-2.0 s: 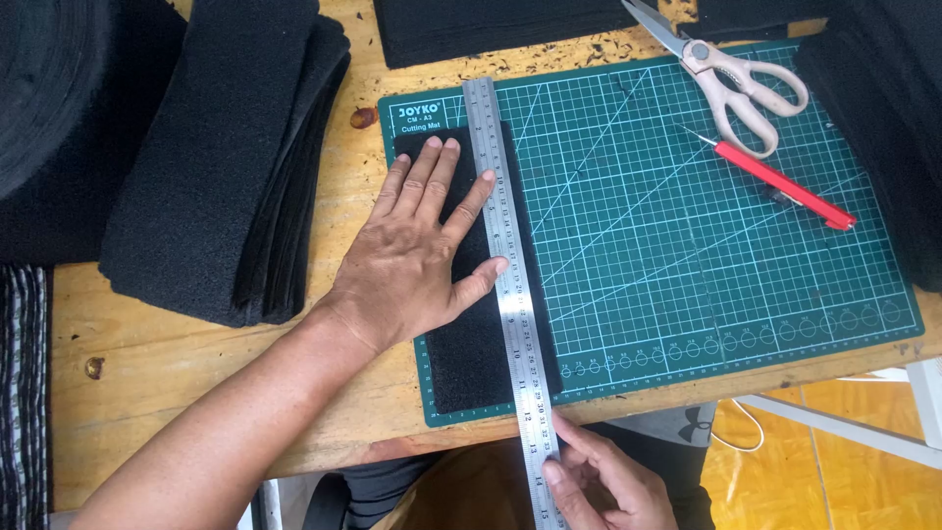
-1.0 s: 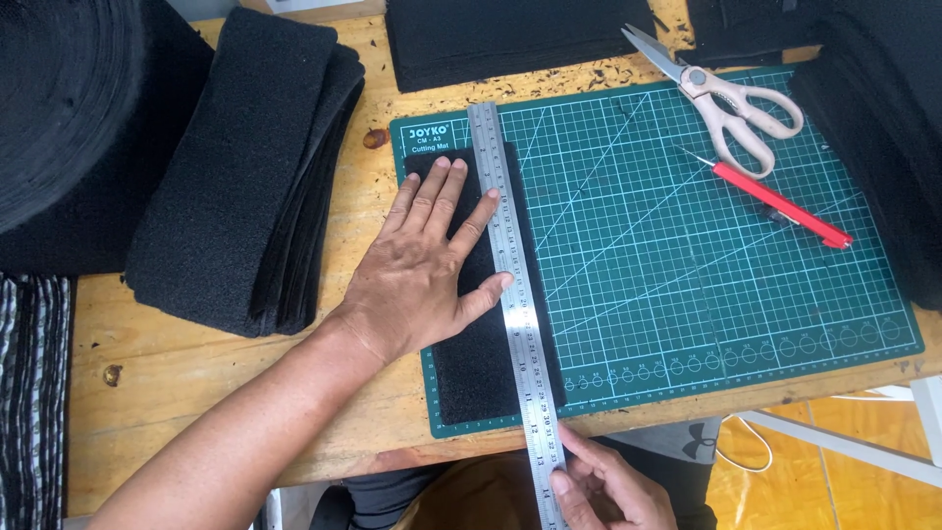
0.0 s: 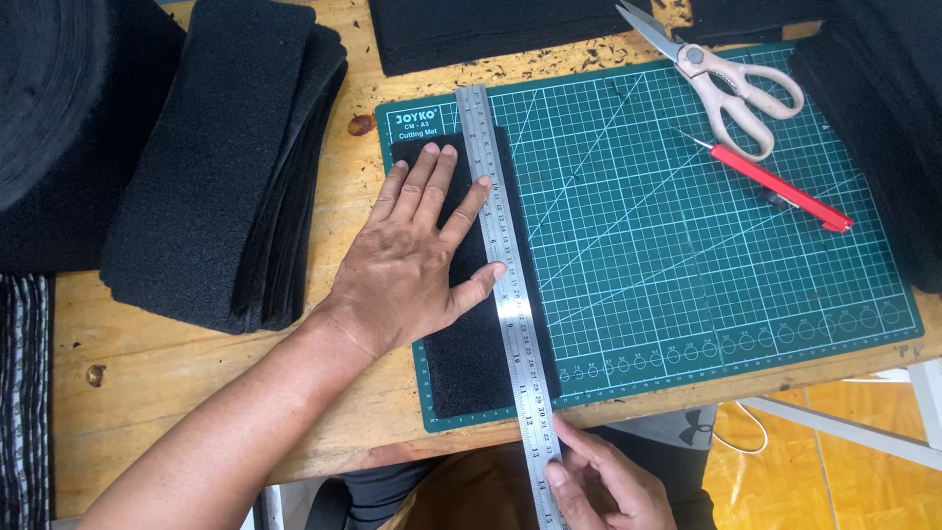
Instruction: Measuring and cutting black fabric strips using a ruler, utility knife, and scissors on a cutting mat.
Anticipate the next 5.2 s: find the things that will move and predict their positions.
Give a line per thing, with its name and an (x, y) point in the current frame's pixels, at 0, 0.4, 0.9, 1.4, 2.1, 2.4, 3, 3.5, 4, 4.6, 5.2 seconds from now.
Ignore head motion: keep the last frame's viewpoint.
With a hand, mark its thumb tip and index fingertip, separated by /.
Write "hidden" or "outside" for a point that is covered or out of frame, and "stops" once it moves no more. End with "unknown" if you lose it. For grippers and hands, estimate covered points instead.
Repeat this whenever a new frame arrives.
red utility knife: (776, 185) (776, 185) (776, 185) (776, 185) (776, 185) (776, 185) (778, 183) (601, 239) (522, 198) (515, 199) (508, 199)
left hand: (504, 269)/(489, 176) (503, 270)/(489, 176) (504, 271)/(486, 178) (506, 275)/(491, 183) (523, 335)/(498, 194) (522, 342)/(496, 197) (524, 342)/(501, 192) stops
right hand: (549, 474)/(554, 418) (551, 471)/(550, 419) (545, 416)/(513, 361) (533, 412)/(510, 361) (535, 414)/(510, 363) (531, 429)/(509, 374) (766, 197)/(787, 164) (591, 253)/(608, 183) (511, 224)/(532, 151) (506, 224)/(524, 149) (495, 215)/(504, 145)

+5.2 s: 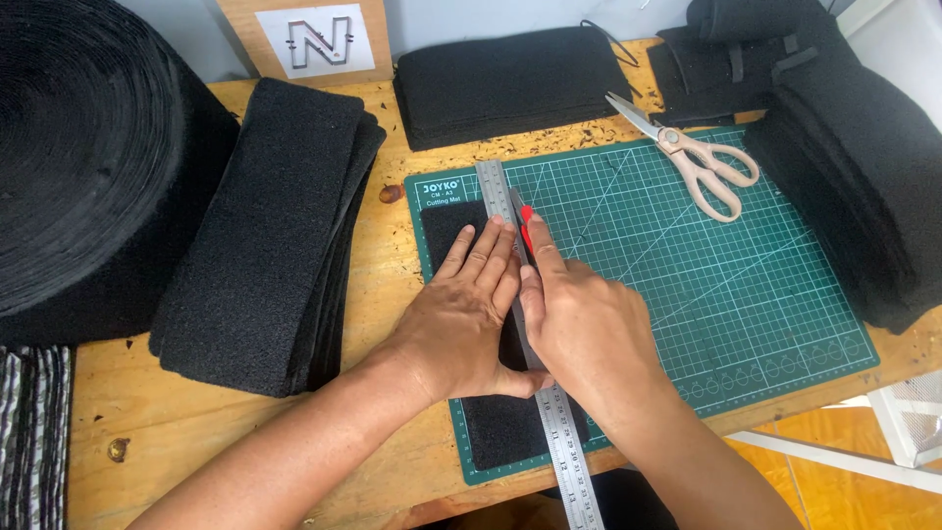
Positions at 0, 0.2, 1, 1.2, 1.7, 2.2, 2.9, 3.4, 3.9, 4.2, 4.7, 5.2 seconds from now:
red utility knife: (540, 262) (537, 262) (539, 267) (538, 269) (542, 279) (549, 302) (571, 363) (577, 398) (593, 440) (602, 469) (625, 484) outside
right hand: (529, 276)/(533, 216) (525, 280)/(530, 219) (526, 285)/(529, 224) (527, 288)/(530, 225) (528, 300)/(533, 240) (538, 330)/(539, 262) (555, 396)/(558, 317) (561, 434)/(566, 354) (577, 483)/(584, 403) (585, 508)/(595, 429) (619, 521)/(629, 433) outside/(567, 517)

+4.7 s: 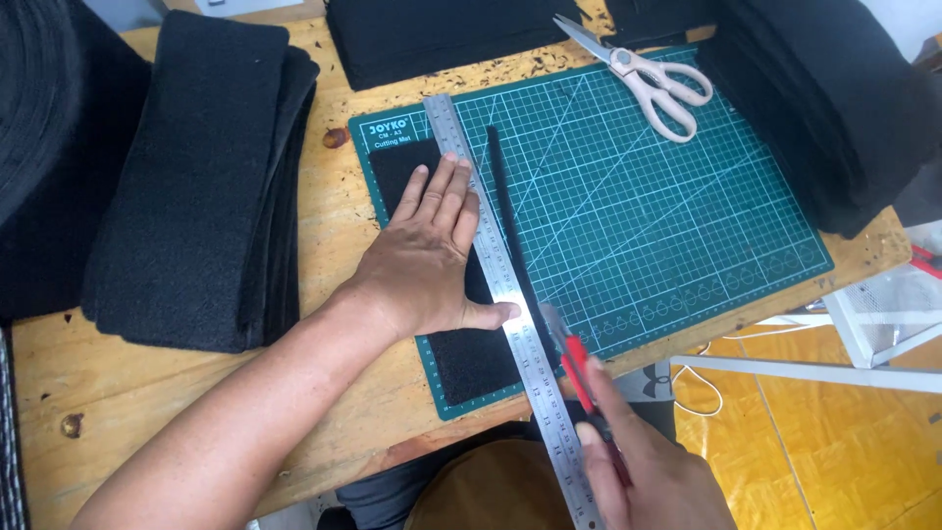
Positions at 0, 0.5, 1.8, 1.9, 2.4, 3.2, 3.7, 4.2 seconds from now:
red utility knife: (593, 400) (533, 452) (553, 449) (581, 408) (562, 352) (561, 369) (573, 406) (591, 450)
left hand: (516, 318)/(479, 187) (515, 321)/(477, 192) (527, 368)/(487, 218) (528, 363)/(487, 216) (530, 365)/(487, 218) stops
right hand: (589, 436)/(595, 354) (529, 483)/(534, 431) (553, 474)/(550, 413) (578, 443)/(596, 364) (554, 385)/(566, 314) (547, 408)/(554, 334) (560, 445)/(567, 372) (585, 496)/(591, 424)

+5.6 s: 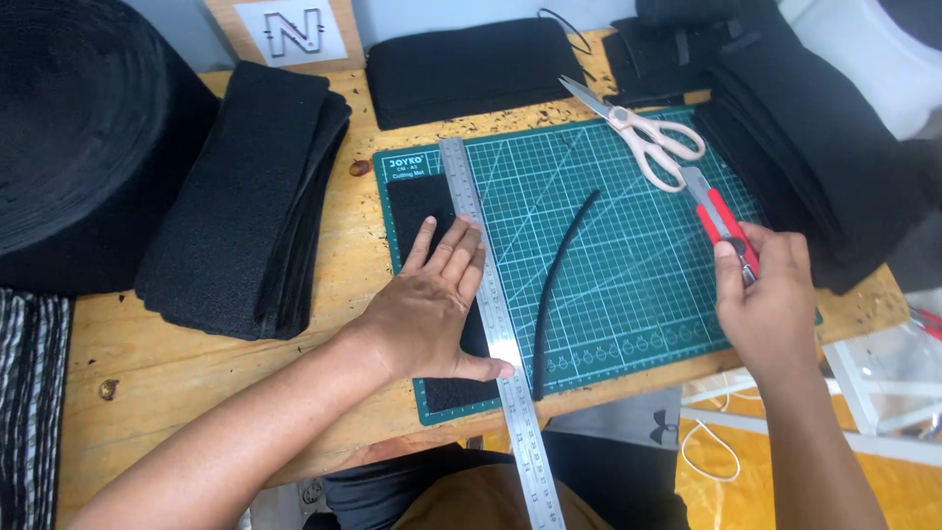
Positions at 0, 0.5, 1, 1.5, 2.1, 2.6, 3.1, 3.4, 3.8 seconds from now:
steel ruler: (499, 333) (495, 319) (495, 316) (494, 312) (509, 310) (633, 249) (640, 243) stops
rectangular black fabric piece: (442, 290) (443, 287) (446, 286) (447, 285) (453, 288) (447, 273) (446, 278) (449, 276) (453, 275)
red utility knife: (727, 236) (735, 208) stops
thin black fabric offcut: (549, 286) (552, 290) (689, 272) (719, 400) hidden hidden hidden hidden hidden
left hand: (511, 379)/(487, 245) (513, 375)/(488, 243) (507, 359)/(488, 244) (506, 343)/(485, 242) (475, 281)/(410, 193) (464, 274)/(412, 188) (454, 239)/(400, 189) (463, 229)/(415, 165) (463, 221)/(419, 162)
right hand: (724, 250)/(745, 229) (571, 310)/(556, 290) (703, 320)/(702, 287) (715, 390)/(717, 383) (598, 450)/(580, 416) (772, 320)/(773, 317) (786, 301)/(805, 303) (770, 282)/(795, 272) (636, 248)/(638, 221)

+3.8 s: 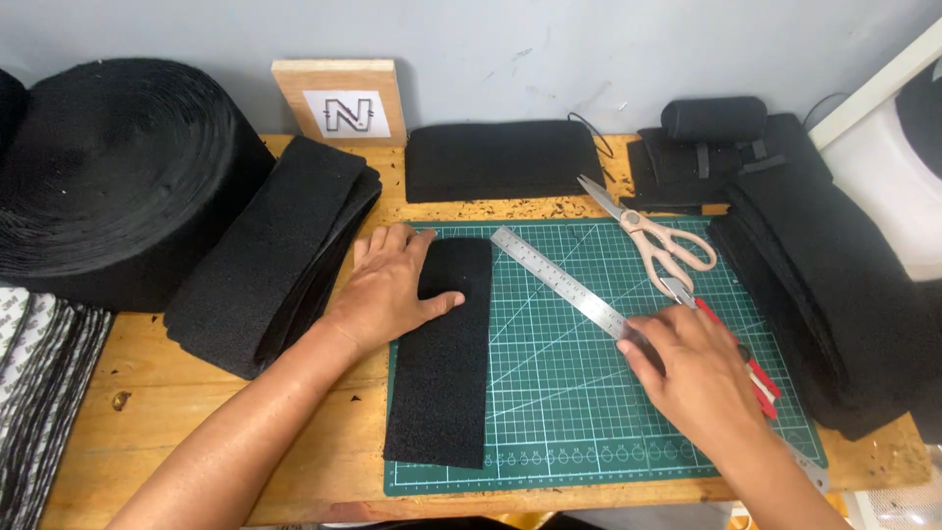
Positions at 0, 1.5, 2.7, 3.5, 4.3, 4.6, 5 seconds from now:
steel ruler: (640, 344) (650, 323) stops
rectangular black fabric piece: (445, 346) (482, 365) (443, 307) (443, 330) (434, 261) (434, 268) (443, 286)
scissors with pale pink handles: (648, 234) (648, 234) (648, 202) (688, 141) (547, 210) (541, 223) (529, 241)
left hand: (461, 297)/(433, 236) (466, 271)/(474, 282) (423, 199)/(413, 200) (451, 227)/(431, 226) (458, 152)/(431, 144) (460, 159)/(431, 154) (479, 182)/(450, 174)
right hand: (625, 352)/(633, 324) (588, 249)/(591, 230) (644, 233)/(672, 207) (713, 158)/(652, 155) (526, 254)/(527, 216) (520, 264)/(521, 217) (512, 279)/(503, 228)

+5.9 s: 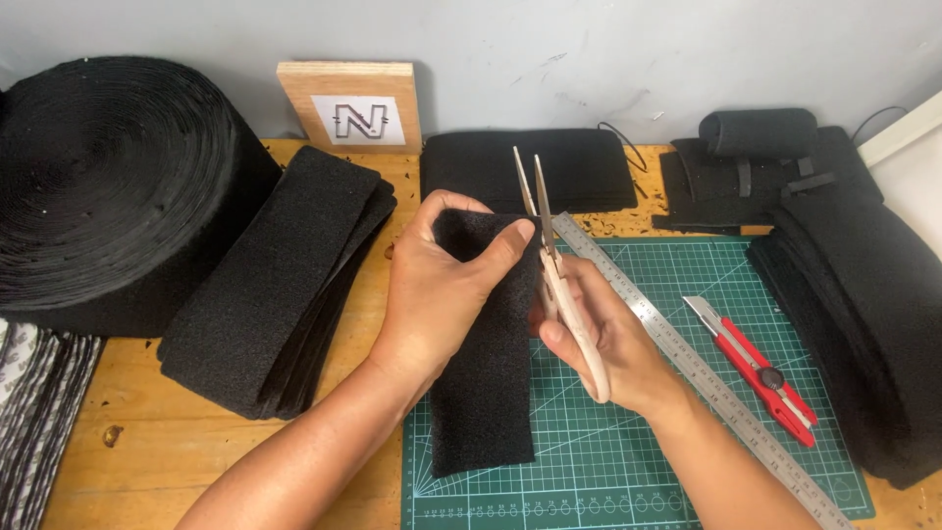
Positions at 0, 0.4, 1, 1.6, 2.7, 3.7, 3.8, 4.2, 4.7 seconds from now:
rectangular black fabric piece: (484, 343) (486, 344) (488, 346) (487, 345) (484, 346) (473, 345) (473, 345) (465, 345) (461, 345)
left hand: (524, 228)/(492, 220) (527, 231)/(495, 223) (528, 232)/(498, 223) (526, 233)/(497, 225) (527, 237)/(497, 225) (531, 241)/(498, 233) (532, 240)/(496, 236) (532, 243)/(498, 243) (531, 248)/(499, 246)
right hand: (538, 325)/(529, 272) (534, 319)/(523, 269) (539, 312)/(527, 270) (543, 316)/(533, 274) (545, 317)/(537, 269) (555, 328)/(543, 273) (558, 330)/(546, 274) (560, 335)/(548, 274) (564, 336)/(550, 276)

